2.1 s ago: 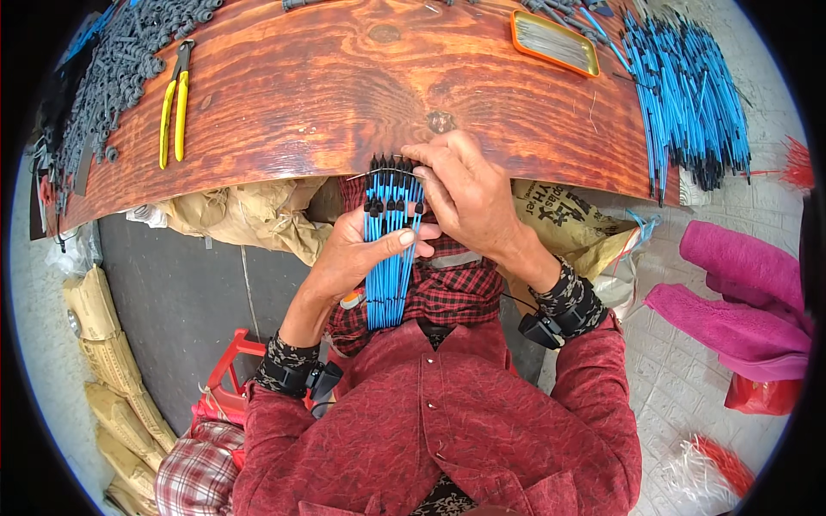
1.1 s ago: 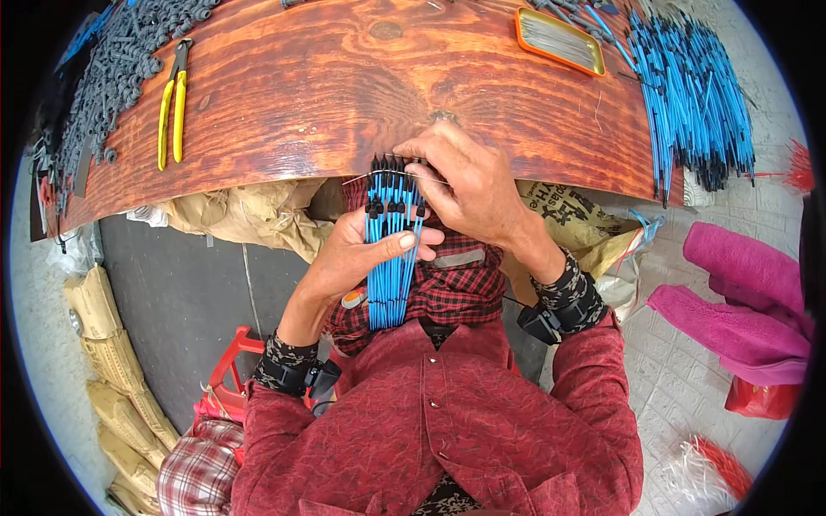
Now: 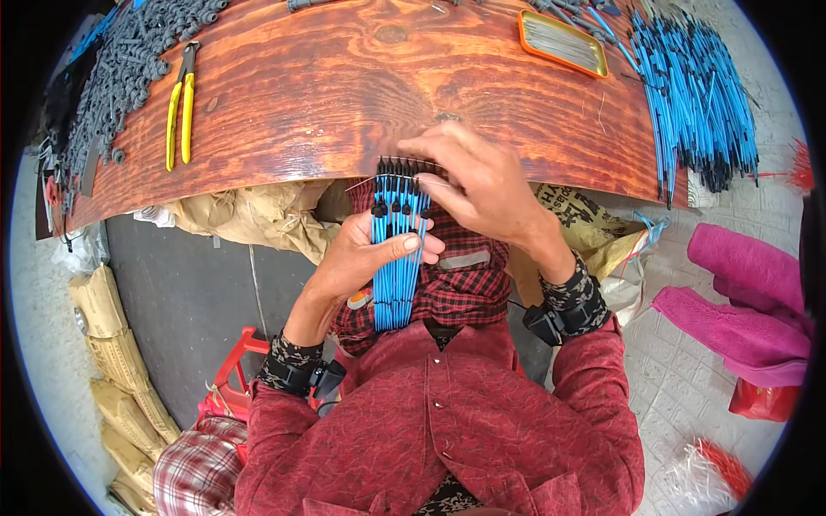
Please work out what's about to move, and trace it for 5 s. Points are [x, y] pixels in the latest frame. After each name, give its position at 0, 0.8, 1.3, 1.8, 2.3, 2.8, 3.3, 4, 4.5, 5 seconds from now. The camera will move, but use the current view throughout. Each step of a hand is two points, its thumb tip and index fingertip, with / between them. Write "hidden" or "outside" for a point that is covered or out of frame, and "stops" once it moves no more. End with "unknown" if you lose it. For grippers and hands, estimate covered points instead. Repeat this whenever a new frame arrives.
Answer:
bundle of blue and black umbrella ribs: [396, 240] [396, 245] [391, 273] [384, 261] [357, 306] [368, 295] [383, 296] [354, 282] [346, 289] [356, 264]
left hand: [419, 240]/[425, 224] [417, 242]/[421, 226] [405, 297]/[415, 280] [396, 291]/[395, 269] [370, 361]/[377, 345] [377, 362]/[388, 342] [405, 364]/[415, 340] [382, 334]/[378, 315] [369, 334]/[367, 312] [364, 286]/[361, 272]
right hand: [425, 176]/[414, 149] [435, 169]/[444, 166] [440, 211]/[381, 221] [390, 313]/[381, 283] [382, 331]/[379, 307] [402, 306]/[401, 282] [414, 308]/[411, 276] [373, 308]/[367, 269] [377, 301]/[373, 267] [385, 294]/[380, 256]

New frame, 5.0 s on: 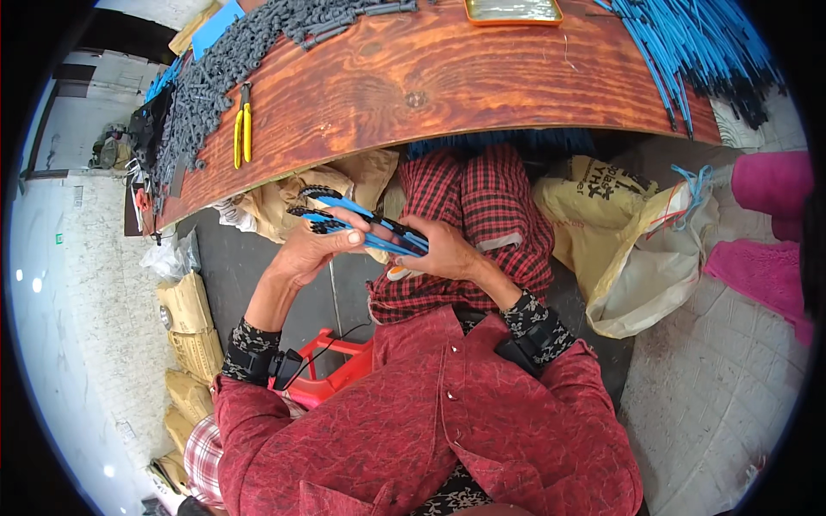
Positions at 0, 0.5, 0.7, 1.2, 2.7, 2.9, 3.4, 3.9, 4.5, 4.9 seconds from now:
bundle of blue and black umbrella ribs: [366, 226] [372, 216] [389, 222] [390, 217] [411, 226] [406, 230] [415, 228] [424, 224] stops
left hand: [358, 232]/[361, 225] [376, 235]/[381, 228] [391, 231]/[395, 220] [392, 214]/[390, 205] [366, 222]/[370, 208] [356, 211]/[361, 180] [392, 233]/[433, 191] [433, 214]/[441, 180] [438, 197]/[449, 173] [441, 204]/[443, 186]
right hand: [402, 259]/[401, 228] [398, 267]/[398, 235] [403, 270]/[403, 234] [401, 267]/[396, 240] [415, 276]/[410, 244] [414, 277]/[409, 244] [417, 276]/[409, 255] [422, 272]/[416, 252] [483, 219]/[488, 195] [441, 186]/[440, 170]

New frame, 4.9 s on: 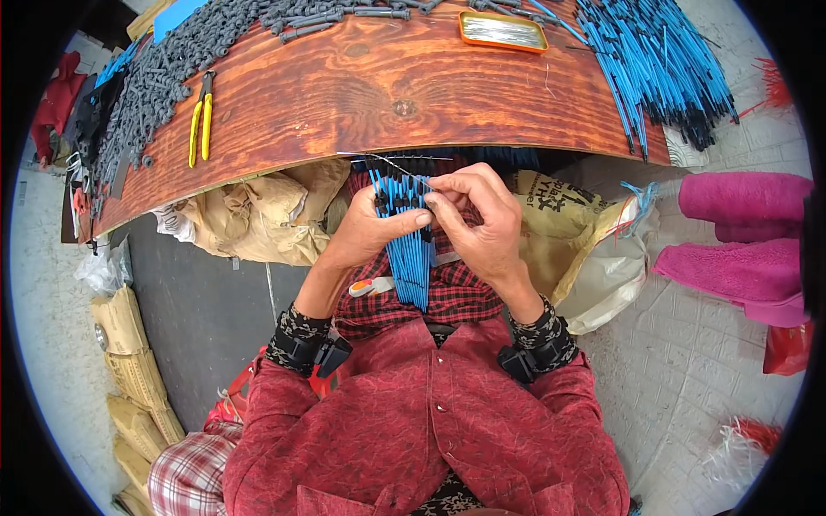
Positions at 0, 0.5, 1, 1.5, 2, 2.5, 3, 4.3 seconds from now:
bundle of blue and black umbrella ribs: [408, 232] [412, 232] [415, 233] [403, 229] [382, 328] [403, 360] [408, 359] [387, 192]
left hand: [426, 214]/[424, 197] [436, 218]/[439, 198] [439, 223]/[441, 201] [426, 232]/[430, 210] [409, 360]/[429, 341] [421, 382]/[442, 370] [424, 385]/[441, 377] [403, 221]/[424, 201]
right hand: [432, 197]/[435, 181] [451, 173]/[454, 167] [453, 169]/[458, 165] [440, 179]/[444, 161] [397, 300]/[379, 256] [399, 299]/[388, 278] [411, 323]/[383, 289] [389, 156]/[367, 170]

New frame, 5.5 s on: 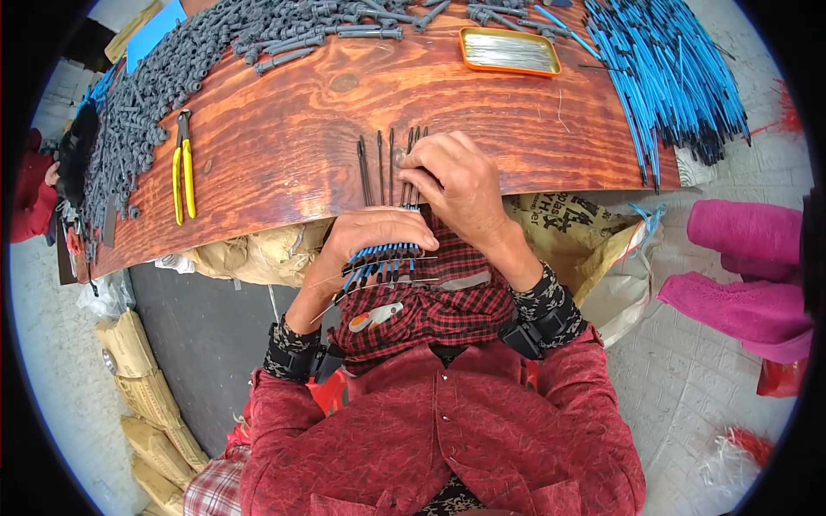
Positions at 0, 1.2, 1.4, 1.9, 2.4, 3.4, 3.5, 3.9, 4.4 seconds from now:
bundle of blue and black umbrella ribs: [387, 222] [399, 203] [400, 203] [400, 202] [398, 204] [400, 197] stops
thin metal wire: hidden hidden hidden hidden [497, 30] [405, 139] [414, 130] [412, 125] hidden
left hand: [411, 267]/[429, 243] [416, 246]/[437, 228] [417, 249]/[440, 228] [421, 248]/[439, 226] [423, 247]/[439, 226] [431, 243]/[441, 220] [429, 243]/[437, 223] stops
right hand: [408, 172]/[418, 165] [492, 51]/[490, 48] [505, 46]/[503, 45] [512, 33]/[511, 29] [508, 33]/[506, 29] [417, 143]/[411, 144] [433, 136]/[425, 132] [438, 128]/[424, 121] [495, 52]/[493, 46]

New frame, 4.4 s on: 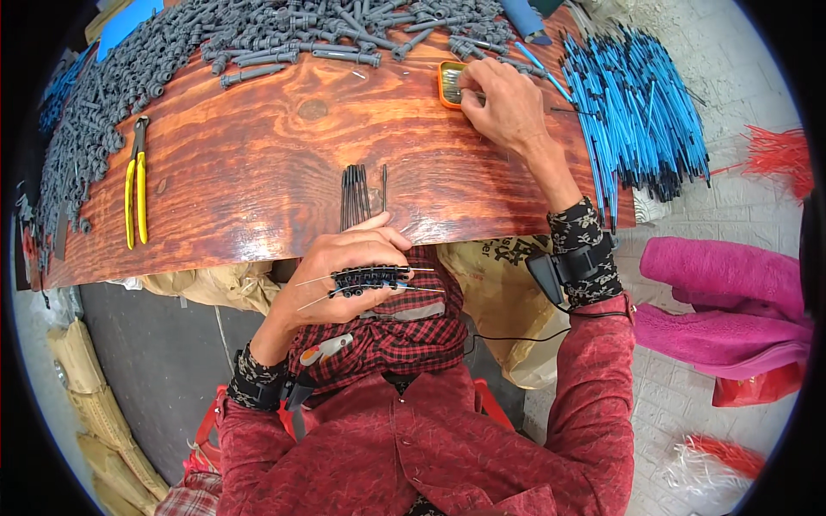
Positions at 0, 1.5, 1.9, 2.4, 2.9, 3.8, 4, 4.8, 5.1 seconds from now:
thin metal wire: hidden [460, 63] [474, 56] [394, 164] [382, 163] [367, 164] [367, 164] [365, 165] [361, 168]
right hand: [471, 89]/[470, 83] [470, 64]/[465, 56] [483, 60]/[477, 53] [422, 176]/[404, 163] [407, 174]/[393, 161] [390, 165]/[375, 156] [390, 168]/[368, 157] [387, 170]/[368, 159] [380, 172]/[364, 162]

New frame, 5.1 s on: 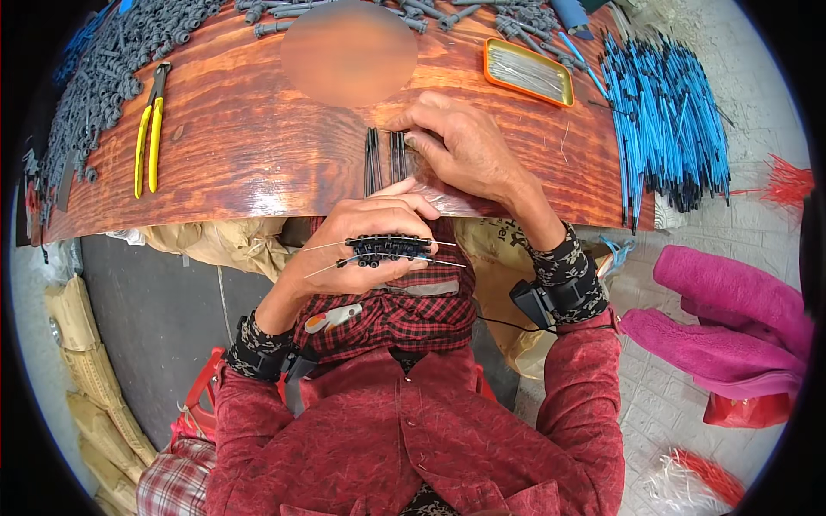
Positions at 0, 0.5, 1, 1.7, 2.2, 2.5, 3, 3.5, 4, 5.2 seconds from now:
bundle of blue and black umbrella ribs: [387, 209] [386, 209] [388, 208] [387, 208] [387, 215] [387, 215] [387, 212] [386, 212] [389, 214] [400, 255]
thin metal wire: [396, 132] [395, 128] [397, 127] [395, 129] [397, 131] [396, 130] [385, 128] [391, 129] [391, 127] [378, 160]
left hand: [417, 263]/[427, 250] [415, 261]/[425, 245] [418, 264]/[425, 244] [415, 265]/[423, 248] [404, 273]/[424, 251] [406, 269]/[427, 250] [407, 268]/[426, 253] [400, 263]/[423, 251] [407, 265]/[423, 253] [411, 310]/[441, 292]
right hand: [416, 138]/[400, 126] [414, 134]/[394, 125] [417, 134]/[399, 125] [412, 134]/[383, 121] [415, 135]/[395, 125] [412, 135]/[396, 126] [387, 140]/[378, 123] [404, 139]/[392, 123] [392, 137]/[401, 125] [367, 180]/[375, 167]

